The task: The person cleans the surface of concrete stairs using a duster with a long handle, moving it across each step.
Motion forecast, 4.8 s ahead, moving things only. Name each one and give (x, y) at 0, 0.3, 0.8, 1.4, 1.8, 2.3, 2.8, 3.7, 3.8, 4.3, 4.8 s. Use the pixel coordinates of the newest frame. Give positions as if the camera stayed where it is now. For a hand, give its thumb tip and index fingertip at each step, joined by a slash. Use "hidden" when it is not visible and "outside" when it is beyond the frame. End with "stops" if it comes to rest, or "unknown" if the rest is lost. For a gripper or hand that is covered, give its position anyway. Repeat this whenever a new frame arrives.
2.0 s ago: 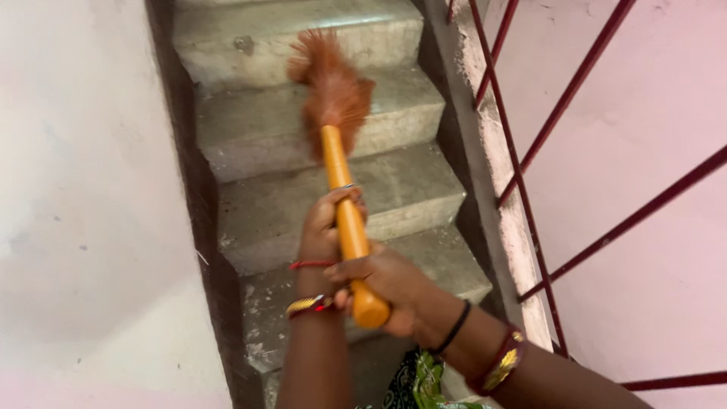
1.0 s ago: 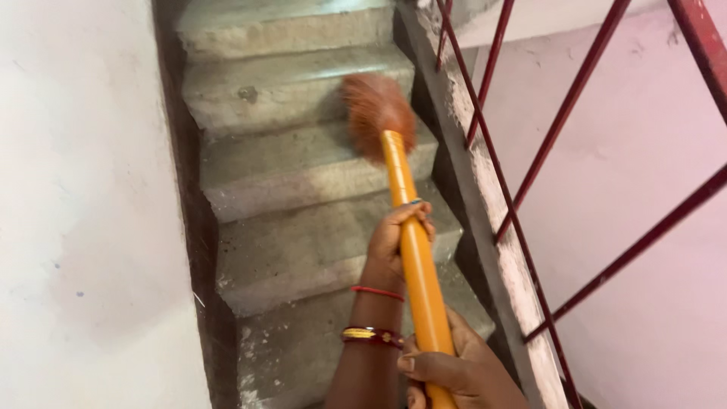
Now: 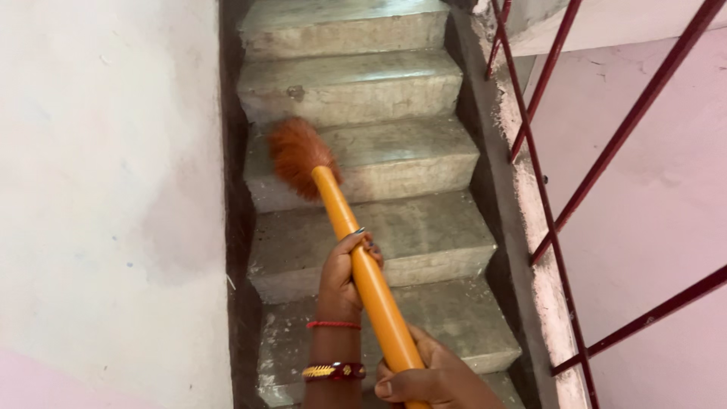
orange long-handled duster broom: (344, 222) (414, 202) (420, 234) (332, 246) (378, 207) (417, 234) (344, 244) (444, 208) (443, 220) (394, 235) (322, 248)
left hand: (361, 232)/(366, 238) (427, 217)/(431, 218) (426, 246)/(430, 249) (348, 259)/(354, 261) (388, 220)/(400, 224) (423, 244)/(431, 253) (354, 255)/(363, 261) (444, 218)/(453, 224) (446, 229)/(456, 237) (395, 245)/(407, 251) (331, 262)/(345, 263)
right hand: (384, 387)/(376, 325) (428, 368)/(428, 306) (423, 360)/(429, 326) (384, 388)/(374, 337) (405, 384)/(405, 313) (418, 373)/(420, 323) (380, 399)/(377, 340) (442, 346)/(450, 295) (442, 349)/(452, 307) (416, 379)/(413, 327) (392, 394)/(374, 339)

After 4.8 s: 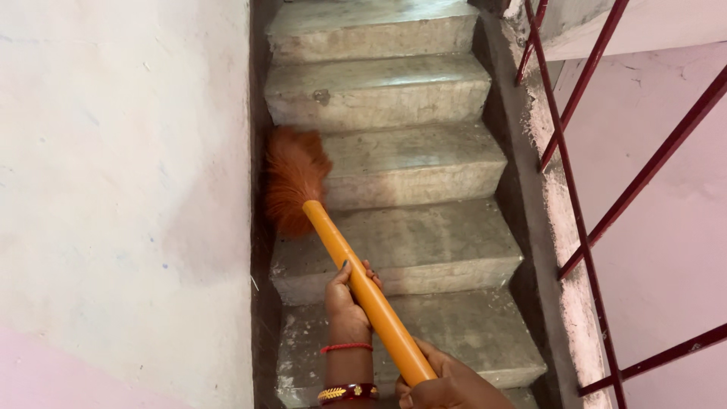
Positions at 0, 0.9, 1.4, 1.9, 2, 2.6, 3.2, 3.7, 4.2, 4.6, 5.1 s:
orange long-handled duster broom: (338, 248) (491, 216) (408, 236) (372, 223) (385, 213) (475, 231) (363, 247) (420, 206) (460, 237) (389, 248) (363, 232)
left hand: (347, 262)/(361, 264) (490, 227)/(494, 226) (413, 251)/(420, 253) (380, 238)/(382, 234) (392, 228)/(394, 224) (476, 245)/(480, 245) (368, 263)/(370, 258) (423, 226)/(427, 219) (459, 255)/(463, 252) (394, 262)/(398, 261) (373, 243)/(392, 249)
right hand: (410, 402)/(390, 343) (497, 362)/(506, 306) (444, 383)/(438, 333) (444, 396)/(424, 324) (451, 393)/(433, 322) (483, 382)/(489, 335) (415, 400)/(409, 344) (464, 399)/(453, 322) (474, 386)/(484, 339) (440, 403)/(428, 346) outside/(427, 343)

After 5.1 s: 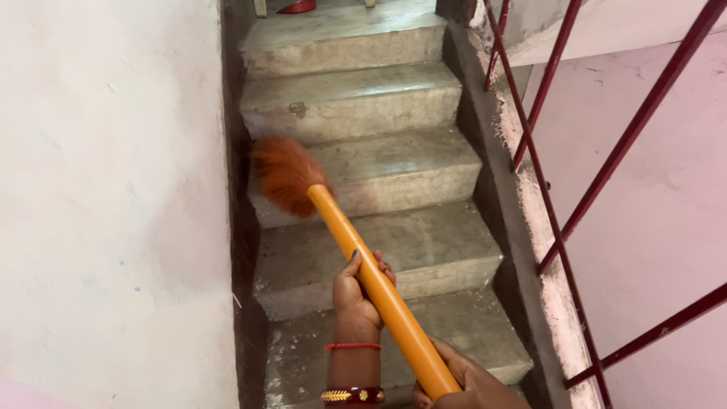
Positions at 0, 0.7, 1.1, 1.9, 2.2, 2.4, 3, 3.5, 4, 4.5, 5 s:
orange long-handled duster broom: (346, 237) (438, 249) (393, 248) (391, 218) (421, 252) (406, 247) (339, 263) (410, 203) (447, 245) (370, 262) (344, 246)
left hand: (357, 248)/(376, 253) (439, 259)/(452, 264) (397, 267)/(411, 268) (415, 239)/(418, 241) (434, 263)/(436, 266) (419, 259)/(423, 260) (354, 280)/(359, 281) (424, 225)/(423, 217) (460, 259)/(462, 257) (388, 277)/(395, 280) (365, 268)/(369, 265)
right hand: (433, 407)/(412, 343) (465, 387)/(466, 345) (440, 390)/(431, 345) (451, 390)/(438, 320) (460, 381)/(455, 340) (444, 395)/(430, 331) (390, 402)/(391, 356) (455, 405)/(456, 319) (482, 394)/(486, 341) (424, 399)/(425, 350) (431, 378)/(414, 346)

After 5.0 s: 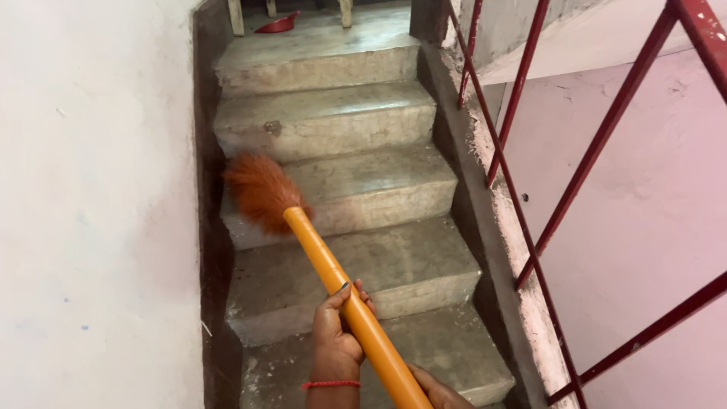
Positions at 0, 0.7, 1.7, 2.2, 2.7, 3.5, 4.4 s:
orange long-handled duster broom: (326, 265) (450, 261) (326, 261) (428, 242) (367, 239) (427, 225) (330, 240)
left hand: (347, 287)/(351, 284) (460, 277)/(467, 280) (347, 279)/(355, 278) (439, 253)/(442, 255) (376, 249)/(392, 250) (430, 237)/(441, 239) (340, 256)/(345, 253)
right hand: (418, 401)/(400, 366) (476, 390)/(457, 362) (417, 382)/(402, 356) (473, 393)/(463, 333) (416, 389)/(408, 331) (447, 369)/(450, 308) (415, 392)/(397, 328)

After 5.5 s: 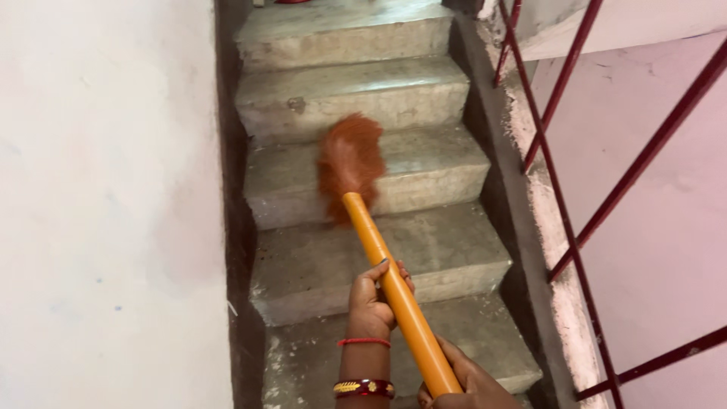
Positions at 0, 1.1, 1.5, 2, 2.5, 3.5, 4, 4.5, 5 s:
orange long-handled duster broom: (375, 245) (334, 252) (336, 254) (339, 257) (344, 263) (352, 312) (403, 330) (511, 357) (401, 375)
left hand: (387, 259)/(396, 261) (356, 271)/(360, 268) (356, 274)/(355, 269) (359, 276)/(358, 272) (364, 285)/(362, 279) (372, 328)/(369, 322) (417, 356)/(420, 348) (510, 380)/(519, 382) (413, 386)/(424, 385)
right hand: (434, 403)/(420, 332) (428, 379)/(420, 342) (436, 379)/(426, 354) (429, 388)/(421, 350) (430, 384)/(425, 348) outside/(427, 397) unknown

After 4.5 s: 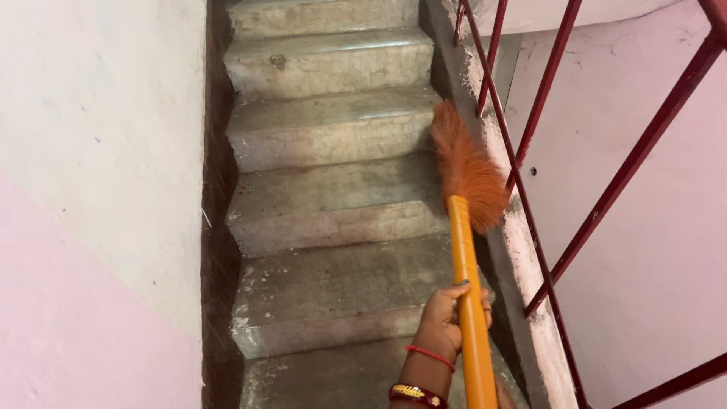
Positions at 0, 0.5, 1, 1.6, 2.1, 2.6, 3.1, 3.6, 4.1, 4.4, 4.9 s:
orange long-handled duster broom: (465, 264) (359, 270) (409, 251) (366, 269) (309, 281) (331, 239) (339, 288) (363, 230) (339, 267) (389, 268) (347, 238)
left hand: (463, 284)/(472, 288) (372, 286)/(383, 287) (414, 270)/(425, 271) (368, 285)/(379, 285) (322, 292)/(339, 292) (340, 246)/(356, 245) (370, 303)/(392, 304) (380, 240)/(398, 244) (355, 275)/(377, 275) (405, 276)/(435, 280) (360, 244)/(382, 247)
right hand: outside/(436, 352) outside/(420, 361) outside/(434, 357) outside/(396, 350) outside/(384, 360) (412, 387)/(393, 308) outside/(424, 344) (486, 408)/(459, 322) (516, 390)/(449, 323) (558, 407)/(524, 333) (492, 373)/(455, 308)

